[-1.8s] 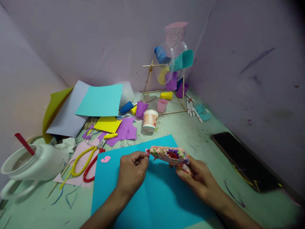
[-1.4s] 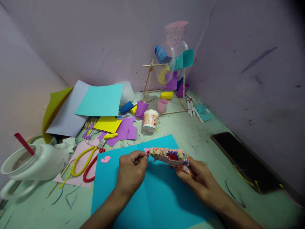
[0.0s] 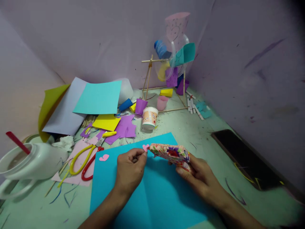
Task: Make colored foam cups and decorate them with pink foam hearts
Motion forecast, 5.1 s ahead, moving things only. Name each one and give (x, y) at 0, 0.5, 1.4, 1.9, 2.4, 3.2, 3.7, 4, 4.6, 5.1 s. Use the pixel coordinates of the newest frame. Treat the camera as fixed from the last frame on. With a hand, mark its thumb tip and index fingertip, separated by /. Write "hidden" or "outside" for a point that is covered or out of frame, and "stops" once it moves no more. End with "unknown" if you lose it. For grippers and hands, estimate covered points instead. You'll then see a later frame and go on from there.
floral patterned glue gun: (174, 154) (174, 155) (185, 132) (188, 135) stops
pink foam heart: (145, 148) (145, 146) (142, 145) (134, 142) (127, 138) (139, 150) (138, 147) (137, 146) (140, 144) (143, 139)
purple foam cup: (141, 106) (141, 106) (141, 106) (141, 106) (139, 107) (145, 150) (143, 145) (142, 144) (143, 143) (143, 139)
left hand: (148, 153)/(148, 157) (147, 151)/(147, 156) (144, 148)/(144, 155) (137, 144)/(137, 152) (129, 141)/(130, 149) (136, 155)/(138, 155) (134, 153)/(135, 165) (135, 152)/(136, 163) (137, 149)/(138, 160) (133, 153)/(136, 144)
right hand: (177, 167)/(169, 159) (177, 169)/(169, 160) (191, 129)/(196, 141) (160, 98)/(156, 98) (138, 103)/(141, 102) (147, 142)/(148, 151) (147, 142)/(145, 151) (146, 141)/(144, 151) (146, 141)/(144, 151) (149, 136)/(145, 142)

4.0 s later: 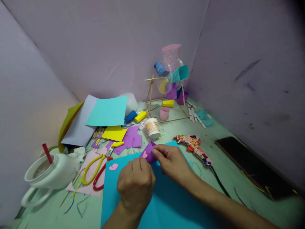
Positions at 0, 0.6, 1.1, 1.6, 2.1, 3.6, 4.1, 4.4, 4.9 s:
pink foam heart: (145, 155) (147, 152) (149, 148) (148, 155) (149, 156) (151, 155) (151, 157) stops
purple foam cup: (149, 153) (149, 151) (149, 148) (146, 156) (147, 156) (150, 157) stops
left hand: (143, 160)/(144, 171) (145, 157)/(146, 167) (142, 161)/(144, 152) (153, 163)/(151, 152) (154, 162)/(153, 153) (152, 155)/(154, 154) (156, 159)/(155, 151) (155, 161)/(155, 152) (156, 165)/(155, 153)
right hand: (153, 150)/(151, 159) (152, 149)/(151, 159) (154, 145)/(151, 150) (151, 150)/(152, 155) (151, 158)/(150, 157) (151, 156)/(149, 150) (152, 159)/(150, 153) (153, 161)/(150, 155) (153, 160)/(150, 156)

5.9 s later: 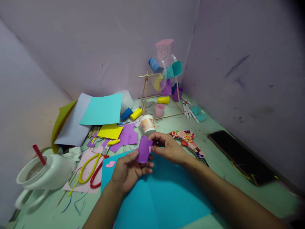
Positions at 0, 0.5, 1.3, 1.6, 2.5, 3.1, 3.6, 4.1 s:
purple foam cup: (144, 149) (149, 151) (111, 142) (118, 146) (120, 147) stops
left hand: (141, 151)/(148, 150) (153, 160)/(151, 148) (113, 150)/(114, 147) (117, 154)/(118, 150) (120, 154)/(122, 152) stops
right hand: (151, 149)/(147, 145) (150, 146)/(149, 145) (140, 163)/(139, 164) (119, 221)/(112, 226) (119, 228)/(110, 228) (121, 228)/(112, 228) (120, 228)/(113, 226) (117, 227)/outside

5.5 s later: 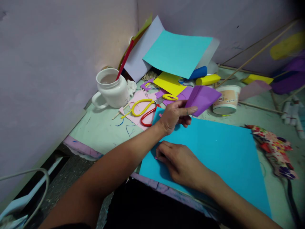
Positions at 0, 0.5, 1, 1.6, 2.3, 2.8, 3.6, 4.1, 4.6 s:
floral patterned glue gun: (274, 146) (274, 146) (274, 146) (274, 146) (274, 146) (274, 146) (274, 146) (275, 140) outside
purple foam cup: (202, 100) (202, 100) (206, 105) (211, 111) (226, 126) (219, 126) (213, 120) (201, 104) (201, 103)
pink foam heart: (157, 158) (161, 150) (228, 135) (219, 136) hidden hidden hidden (211, 129) (211, 129)
left hand: (202, 107)/(195, 107) (200, 108)/(193, 108) (211, 111)/(204, 111) (225, 117)/(215, 121) (235, 129)/(239, 136) (230, 141)/(208, 119) (232, 133)/(211, 120) (212, 117)/(204, 112) (214, 113)/(200, 113)
right hand: (164, 161)/(158, 162) (162, 151)/(162, 156) (224, 132)/(219, 135) (216, 132)/(212, 133) (270, 127)/(234, 116) (251, 128)/(233, 111) (267, 131)/(242, 112) (276, 152)/(274, 157) outside

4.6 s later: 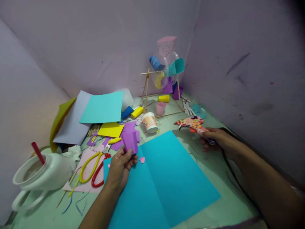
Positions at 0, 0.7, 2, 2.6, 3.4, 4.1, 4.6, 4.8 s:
floral patterned glue gun: (194, 125) (165, 138) (172, 142) (172, 144) (185, 132) (185, 135) stops
purple foam cup: (130, 142) (134, 144) (120, 141) stops
pink foam heart: (142, 160) (142, 160) (142, 160) (142, 160) (140, 160) (144, 170) (146, 168) hidden
left hand: (135, 149)/(133, 149) (138, 150)/(135, 151) (138, 161)/(140, 159) (136, 157)/(138, 159) (136, 158)/(140, 159) (136, 168)/(143, 169) (141, 166)/(145, 162) (141, 162)/(142, 162)
right hand: (196, 134)/(198, 135) (168, 151)/(168, 152) (168, 159)/(162, 152) (163, 161)/(162, 154) (183, 137)/(181, 137) (145, 162)/(143, 167) (144, 163)/(143, 165) (138, 159)/(142, 162)

